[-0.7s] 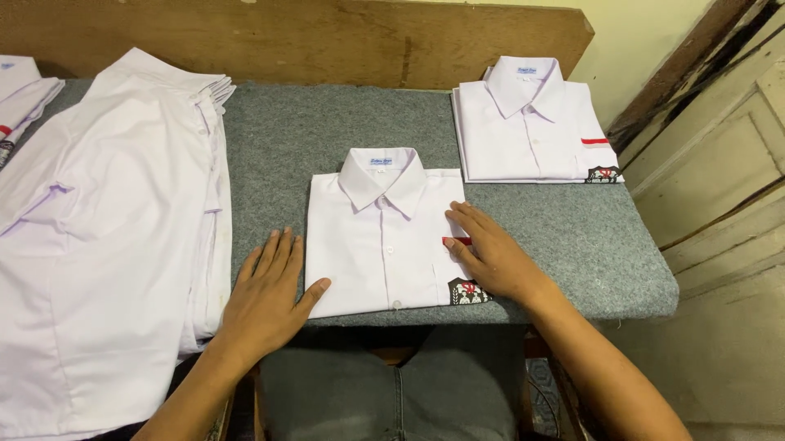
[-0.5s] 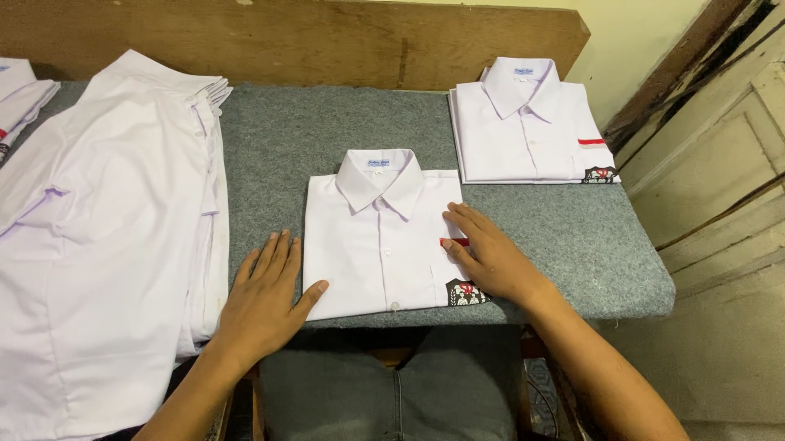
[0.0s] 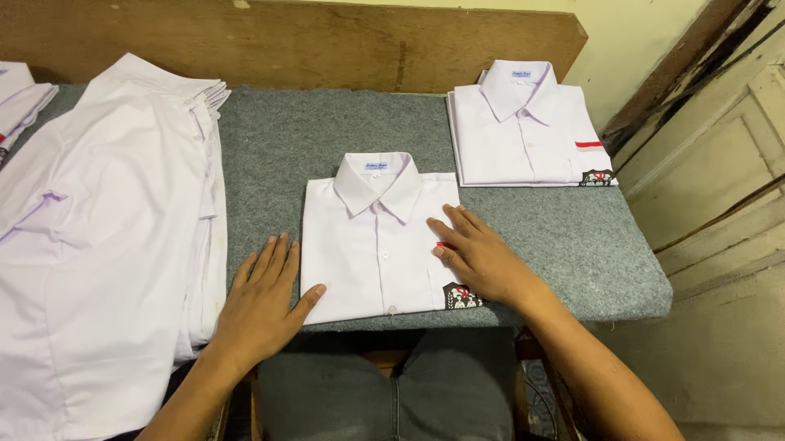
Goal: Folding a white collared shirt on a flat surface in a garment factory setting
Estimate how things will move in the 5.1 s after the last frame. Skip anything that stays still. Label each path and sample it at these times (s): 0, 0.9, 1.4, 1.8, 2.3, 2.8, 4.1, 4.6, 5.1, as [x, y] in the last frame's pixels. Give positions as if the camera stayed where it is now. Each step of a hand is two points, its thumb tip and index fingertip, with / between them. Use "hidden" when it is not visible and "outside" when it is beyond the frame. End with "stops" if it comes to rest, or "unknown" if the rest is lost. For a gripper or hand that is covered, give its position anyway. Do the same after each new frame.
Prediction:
left hand: [323, 284]/[295, 246] [319, 290]/[295, 244] [320, 289]/[296, 244] [322, 287]/[296, 249] [322, 286]/[297, 247] [359, 335]/[374, 290] [325, 259]/[316, 221] [302, 254]/[297, 242] [301, 250]/[287, 227]
right hand: [434, 251]/[429, 225] [438, 254]/[428, 223] [438, 253]/[429, 223] [433, 252]/[427, 226] [443, 246]/[431, 225] [385, 331]/[376, 275] [381, 329]/[377, 275] [471, 232]/[473, 230] [463, 231]/[466, 239]

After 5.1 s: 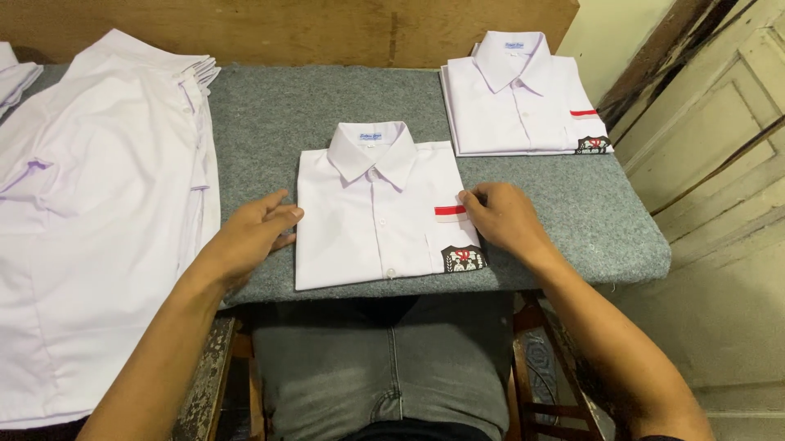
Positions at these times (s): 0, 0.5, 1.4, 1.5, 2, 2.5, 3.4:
left hand: [298, 214]/[284, 196] [304, 207]/[295, 203] [317, 230]/[300, 190] [317, 209]/[297, 177] [327, 162]/[292, 140] [317, 187]/[321, 152] [328, 190]/[343, 176]
right hand: [462, 196]/[465, 207] [461, 194]/[461, 210] [459, 200]/[458, 206] [455, 194]/[457, 197] [440, 166]/[449, 165] [443, 183]/[453, 182] [461, 189]/[468, 198]

